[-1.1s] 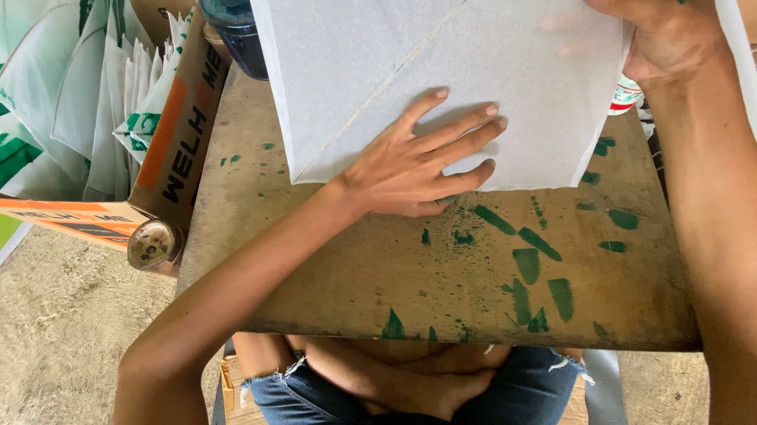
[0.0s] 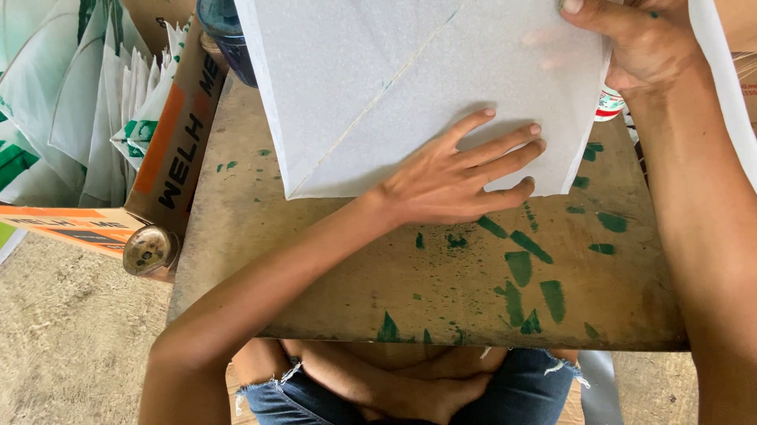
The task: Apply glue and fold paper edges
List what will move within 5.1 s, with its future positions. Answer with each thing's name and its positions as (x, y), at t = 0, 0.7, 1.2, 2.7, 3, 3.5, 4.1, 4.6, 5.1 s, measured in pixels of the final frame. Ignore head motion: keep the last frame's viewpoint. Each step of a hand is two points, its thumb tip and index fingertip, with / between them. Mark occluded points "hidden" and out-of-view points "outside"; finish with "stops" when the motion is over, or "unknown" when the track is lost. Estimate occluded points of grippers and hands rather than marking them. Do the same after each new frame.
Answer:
left hand: (500, 180)/(528, 182) (502, 177)/(520, 185) (508, 179)/(533, 179) (562, 164)/(570, 167) (564, 169)/(568, 175) (562, 204)/(549, 200) (540, 206)/(538, 188) (476, 213)/(484, 183) (469, 211)/(476, 180)
right hand: (561, 11)/outside (558, 31)/(565, 15) (562, 7)/outside (565, 11)/outside (564, 18)/outside (564, 14)/outside (567, 10)/outside (566, 19)/outside (563, 23)/outside

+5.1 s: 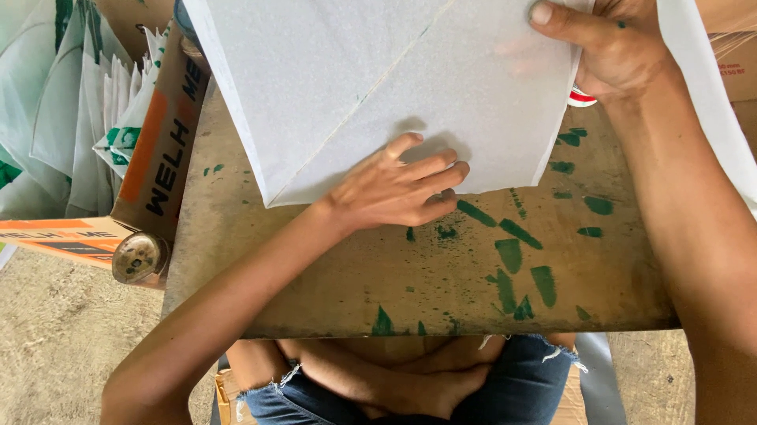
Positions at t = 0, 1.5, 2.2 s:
left hand: (453, 207)/(458, 176) (460, 187)/(471, 182) (450, 183)/(454, 182)
right hand: (532, 18)/outside (534, 27)/outside (544, 35)/outside

